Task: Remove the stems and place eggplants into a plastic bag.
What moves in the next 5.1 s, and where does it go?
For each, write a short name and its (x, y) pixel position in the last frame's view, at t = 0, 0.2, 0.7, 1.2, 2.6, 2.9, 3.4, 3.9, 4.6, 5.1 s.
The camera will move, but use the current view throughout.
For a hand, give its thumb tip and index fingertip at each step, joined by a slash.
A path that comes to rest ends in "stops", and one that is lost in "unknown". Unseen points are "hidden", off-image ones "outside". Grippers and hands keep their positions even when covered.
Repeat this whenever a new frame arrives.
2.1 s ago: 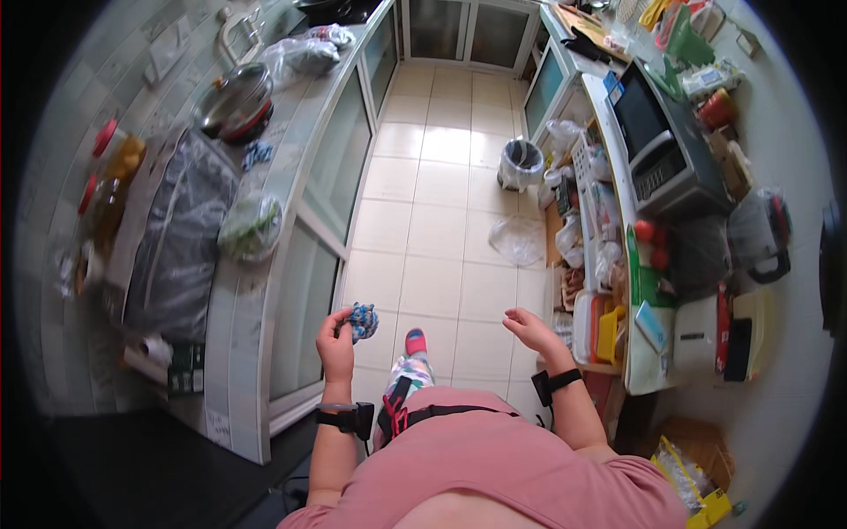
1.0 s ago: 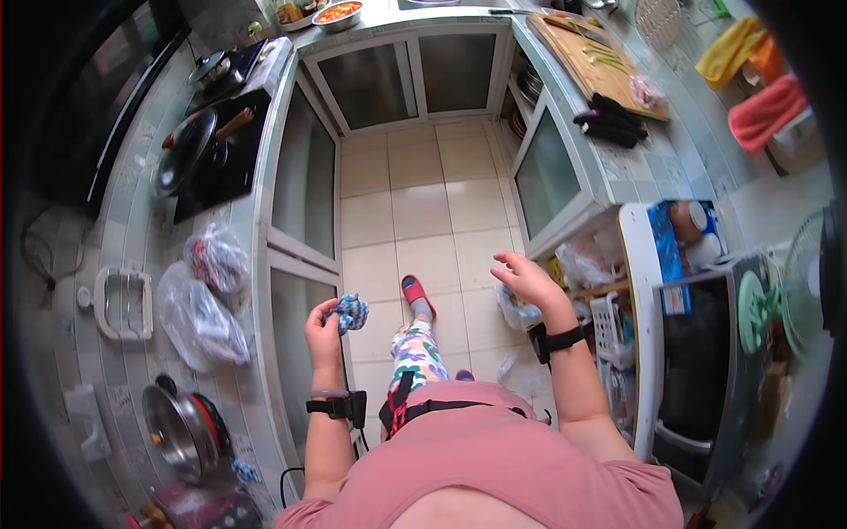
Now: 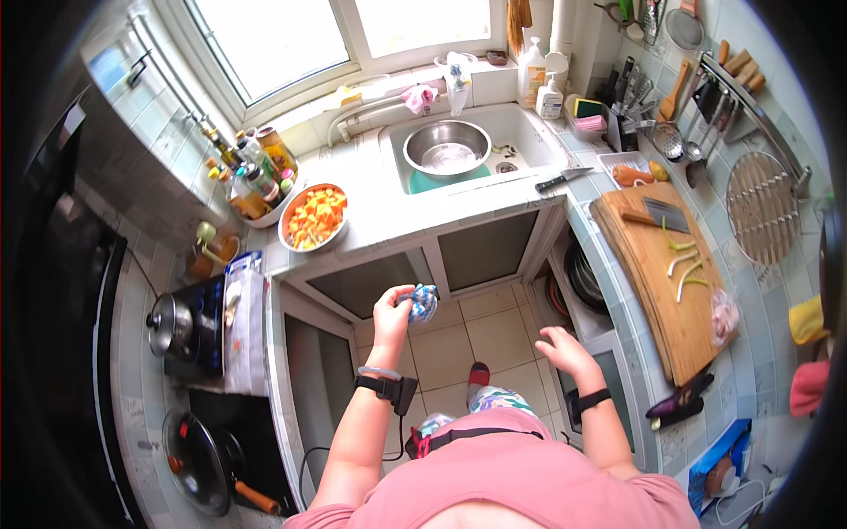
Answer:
blue and white cloth: (422, 303) (419, 242) (369, 155) hidden hidden hidden hidden hidden hidden hidden
left hand: (409, 302)/(414, 288) (404, 241)/(408, 230) (364, 142)/(353, 138) (515, 181)/(523, 170) outside outside outside outside outside outside
right hand: (538, 345)/(545, 333) (514, 294)/(519, 284) (532, 274)/(540, 274) (556, 307)/(548, 327) outside outside outside outside outside outside

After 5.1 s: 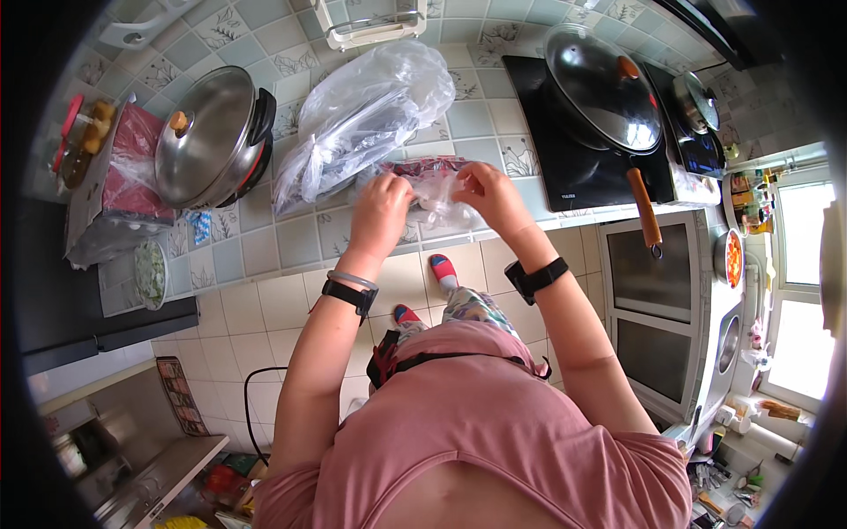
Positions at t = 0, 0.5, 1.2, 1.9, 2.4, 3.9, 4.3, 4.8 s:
clear plastic bag with red print: (431, 189) (434, 183) (437, 197) (429, 207) (413, 215) (419, 193) (420, 202) (421, 201)
thick dark eggplant with brown stem: hidden hidden hidden (425, 205) (425, 205) (425, 205) (425, 205) (404, 207)
left hand: (408, 196)/(405, 196) (388, 187)/(381, 175) (375, 208)/(369, 204) (356, 215)/(384, 173) (436, 283)/(425, 249) (353, 203)/(362, 201) (394, 208)/(398, 199) (430, 197)/(433, 196)
right hand: (456, 196)/(462, 178) (484, 176)/(496, 168) (504, 220)/(500, 212) (490, 247)/(487, 188) (479, 271)/(478, 201) (472, 229)/(465, 186) (460, 246)/(447, 223) (473, 237)/(470, 207)

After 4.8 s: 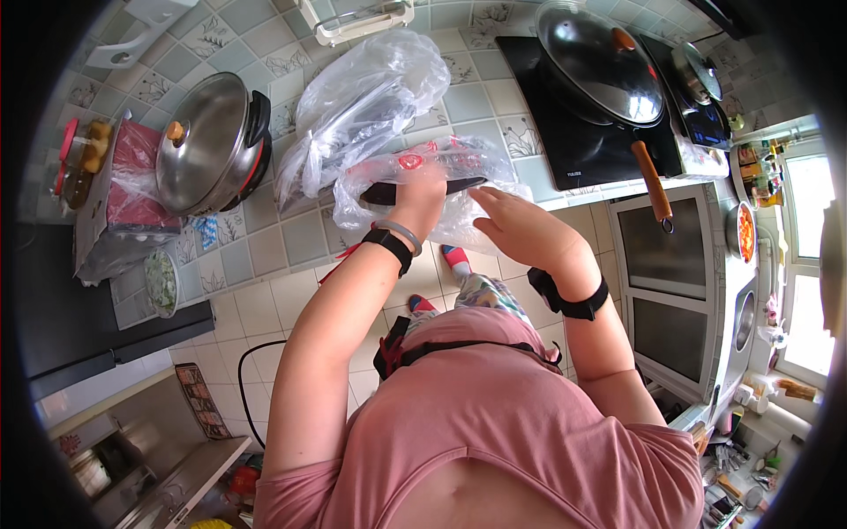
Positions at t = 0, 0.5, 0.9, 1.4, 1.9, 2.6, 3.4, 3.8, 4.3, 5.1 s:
clear plastic bag with red print: (423, 188) (433, 199) (443, 204) (437, 213) (424, 183) (413, 187) (412, 199) (417, 189) (426, 169) (428, 187)
thick dark eggplant with brown stem: (404, 193) (444, 201) (412, 206) (376, 194) (313, 180) (346, 163) (430, 206) (449, 197) stops
long purple eggplant with green stem: hidden hidden (452, 174) (452, 174) (452, 174) (452, 174) (452, 174) (452, 174) (474, 151) (458, 164)
left hand: (434, 184)/(437, 182) (403, 216)/(404, 178) (382, 242)/(377, 202) (292, 215)/(304, 185) (299, 196)/(268, 166) (353, 185)/(319, 160) (393, 211)/(399, 185) (356, 168)/(363, 147) (407, 154)/(405, 143) (406, 164)/(406, 162)
right hand: (478, 220)/(473, 190) (513, 196)/(508, 165) (493, 193)/(477, 159) (477, 213)/(461, 180) (469, 173)/(459, 129) (445, 201)/(435, 164) (491, 148)/(490, 139) (482, 142)/(480, 133) (497, 128)/(495, 118) (496, 146)/(497, 136)

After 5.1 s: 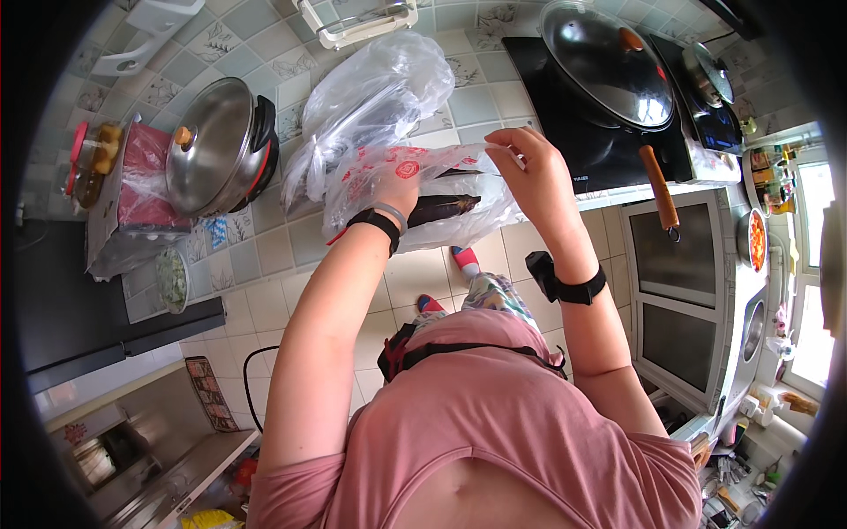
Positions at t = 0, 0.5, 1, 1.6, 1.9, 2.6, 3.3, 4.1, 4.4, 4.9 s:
clear plastic bag with red print: (423, 194) (409, 197) (417, 197) (415, 201) (408, 186) (421, 198) (421, 198) hidden hidden hidden
long purple eggplant with green stem: (450, 173) (435, 206) (373, 303) (264, 308) (246, 354) (640, 381) (733, 393) (677, 469) (650, 481) (581, 522)
left hand: (409, 167)/(410, 165) (416, 206)/(409, 199) (348, 273)/(336, 230) (298, 270)/(326, 256) (302, 288)/(327, 268) (497, 316)/(485, 268) (662, 368)/(680, 347) (637, 411)/(650, 417) (615, 423)/(623, 429) (555, 460)/(560, 457)
right hand: (492, 152)/(494, 142) (470, 147)/(481, 142) (479, 140)/(491, 138) (425, 223)/(416, 202) (435, 192)/(417, 172) (559, 236)/(568, 232) (697, 355)/(694, 353) (626, 440)/(623, 439) (590, 450)/(587, 450) (535, 482)/(532, 481)

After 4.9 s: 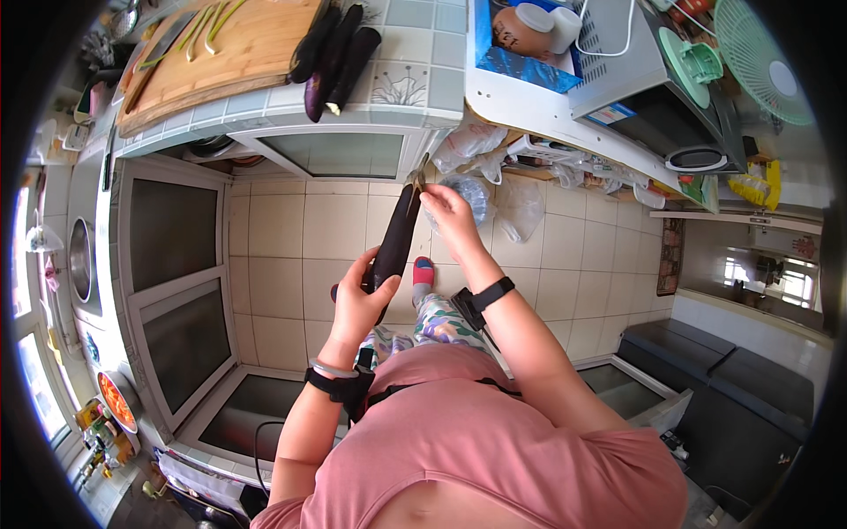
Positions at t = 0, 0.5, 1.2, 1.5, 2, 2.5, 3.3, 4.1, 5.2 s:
long purple eggplant with green stem: (396, 242) (436, 233) (428, 239) (427, 239) (423, 240) (423, 243) (418, 245) (404, 243) (396, 246)
left hand: (397, 281)/(381, 254) (437, 271)/(414, 238) (420, 278)/(405, 248) (419, 277)/(403, 247) (414, 275)/(405, 252) (421, 275)/(412, 240) (407, 273)/(406, 247) (398, 267)/(398, 250) (372, 255)/(405, 266)
right hand: (424, 197)/(425, 190) (455, 193)/(468, 175) (471, 189)/(478, 185) (461, 188)/(467, 185) (493, 157)/(491, 154) (453, 181)/(452, 178) (449, 174)/(455, 178) (430, 180)/(436, 178) (459, 158)/(457, 151)

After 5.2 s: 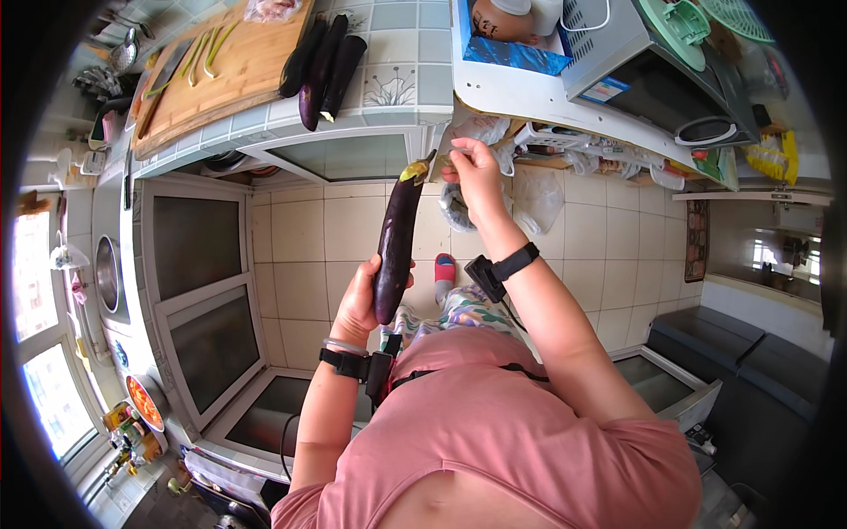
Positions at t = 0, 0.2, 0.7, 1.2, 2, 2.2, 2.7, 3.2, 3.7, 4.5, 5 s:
long purple eggplant with green stem: (396, 242) (393, 238) (401, 230) (395, 235) (411, 230) (411, 233) (389, 242) (388, 255) (402, 241) (404, 220) (450, 182)
left hand: (372, 253)/(407, 261) (374, 254)/(401, 251) (398, 254)/(389, 221) (380, 248)/(392, 229) (398, 238)/(408, 223) (395, 235)/(415, 228) (375, 255)/(385, 237) (374, 268)/(379, 247) (400, 275)/(389, 240) (398, 254)/(366, 221) (354, 224)/(372, 221)
right hand: (453, 151)/(452, 145) (442, 164)/(438, 156) (417, 172)/(415, 176) (432, 169)/(435, 169) (433, 163)/(433, 168) (447, 168)/(453, 166) (497, 182)/(495, 180) (498, 185)/(498, 184) (455, 174)/(454, 168) (445, 177)/(441, 181) (489, 135)/(473, 139)

